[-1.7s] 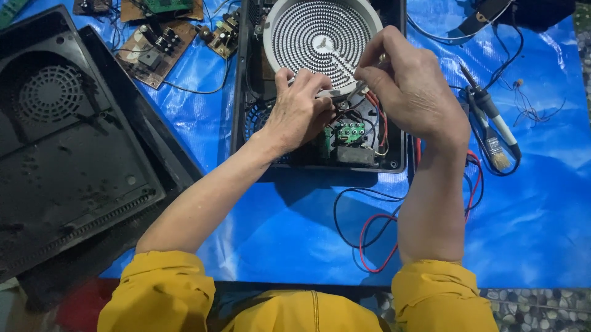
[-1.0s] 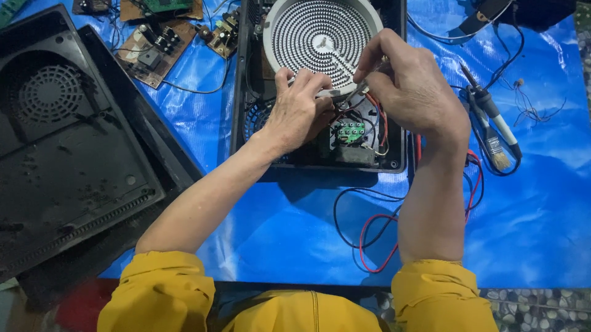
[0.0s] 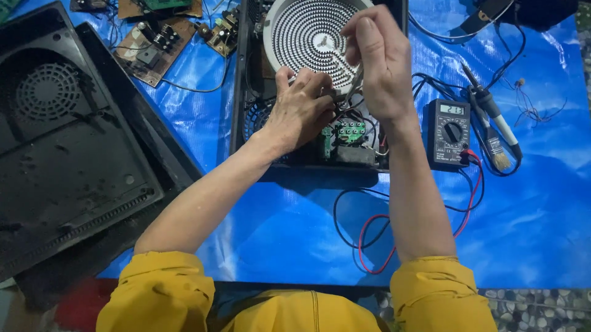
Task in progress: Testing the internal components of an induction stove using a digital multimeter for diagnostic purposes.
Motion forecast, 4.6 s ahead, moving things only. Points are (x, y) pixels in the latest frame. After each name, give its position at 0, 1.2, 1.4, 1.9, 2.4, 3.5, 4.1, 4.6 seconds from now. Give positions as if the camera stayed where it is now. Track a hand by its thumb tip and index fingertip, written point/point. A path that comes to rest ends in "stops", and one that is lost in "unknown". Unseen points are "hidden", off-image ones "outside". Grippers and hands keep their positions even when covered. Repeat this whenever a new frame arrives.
left hand: (330, 112)/(327, 107) (332, 110)/(340, 102) (332, 110)/(341, 101) (331, 108)/(339, 104) (329, 107)/(339, 103) (331, 114)/(332, 106) stops
right hand: (362, 24)/(344, 33) (355, 57)/(352, 57) (367, 58)/(355, 51) (351, 53)/(352, 52) (358, 64)/(343, 51) (345, 62)/(353, 55) (360, 78)/(347, 69) (347, 62)/(338, 58)

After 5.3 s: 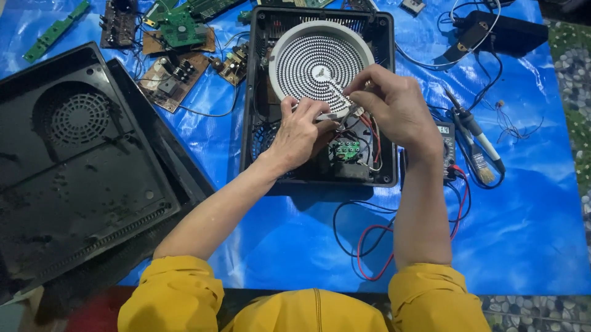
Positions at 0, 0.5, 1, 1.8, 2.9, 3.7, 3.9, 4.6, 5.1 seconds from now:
metal screwdriver with brass cap: (354, 107) (347, 109) (349, 114) (344, 119) (340, 120) (358, 116) (358, 116) (390, 98) (404, 79)
left hand: (331, 132)/(332, 126) (331, 135)/(332, 127) (331, 134)/(332, 126) (333, 133)/(333, 126) (330, 135)/(337, 123) (334, 125)/(327, 125) (328, 116)/(325, 115) stops
right hand: (351, 98)/(348, 91) (345, 84)/(344, 88) (348, 79)/(355, 113) (368, 65)/(357, 105) (366, 64)/(359, 101) (403, 56)/(388, 100) (400, 57)/(390, 97) (410, 49)/(403, 82) (392, 56)/(392, 83)

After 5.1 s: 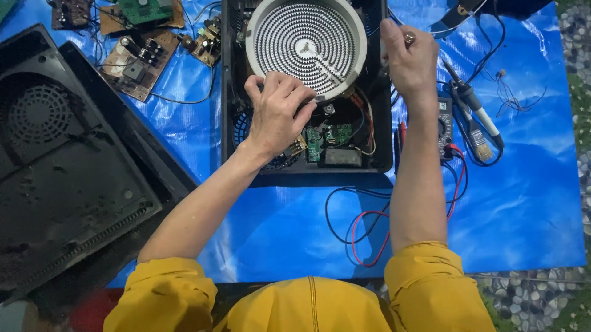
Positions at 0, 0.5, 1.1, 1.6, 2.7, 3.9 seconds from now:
metal screwdriver with brass cap: (399, 51) (405, 55) (363, 79) (369, 82) (363, 84) (412, 82)
left hand: (314, 101)/(311, 98) (313, 102)/(312, 95) (321, 122)/(307, 127) (314, 120)/(306, 121) (323, 131)/(321, 124) (319, 134)/(323, 133)
right hand: (385, 24)/(385, 56) (396, 23)/(393, 46) (343, 68)/(354, 80) (356, 60)/(362, 70) (342, 71)/(350, 84) (398, 50)/(391, 67)

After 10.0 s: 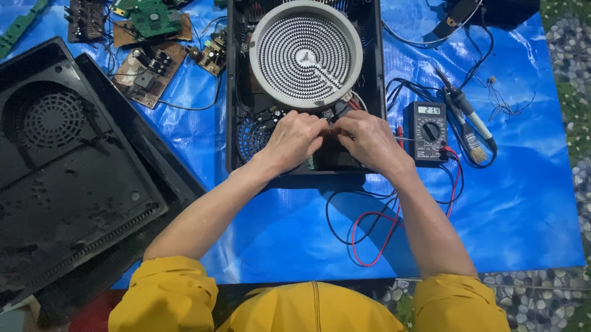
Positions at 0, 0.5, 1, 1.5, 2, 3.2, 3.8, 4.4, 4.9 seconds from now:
metal screwdriver with brass cap: (374, 136) (372, 136) (373, 136) (373, 136) (373, 136) (373, 137) (373, 137) (372, 136) (377, 120)
right hand: (338, 139)/(336, 137) (337, 140)/(334, 137) (336, 141)/(336, 139) (336, 140)/(336, 140) (336, 140)/(336, 139) (336, 139)/(337, 138) (337, 137)/(337, 138) (338, 134)/(334, 125) (363, 118)/(355, 110)

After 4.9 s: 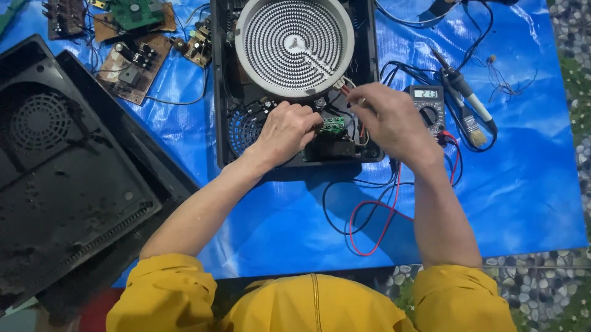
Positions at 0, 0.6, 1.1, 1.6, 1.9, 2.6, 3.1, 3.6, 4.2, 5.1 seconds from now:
metal screwdriver with brass cap: (369, 107) (370, 120) (369, 121) (368, 120) (363, 108) (366, 108) (358, 109) stops
left hand: (313, 131)/(315, 127) (313, 131)/(316, 128) (315, 129)/(313, 128) (316, 129)/(312, 129) (316, 127)/(312, 128) (313, 139)/(325, 125) (314, 136)/(326, 125) (314, 137)/(324, 126) (312, 137)/(328, 124) (312, 137)/(328, 121)
right hand: (355, 105)/(346, 98) (338, 126)/(340, 127) (334, 129)/(339, 128) (331, 128)/(337, 130) (348, 110)/(349, 111) (349, 105)/(351, 100) (342, 105)/(344, 103) (345, 101)/(351, 100) stops

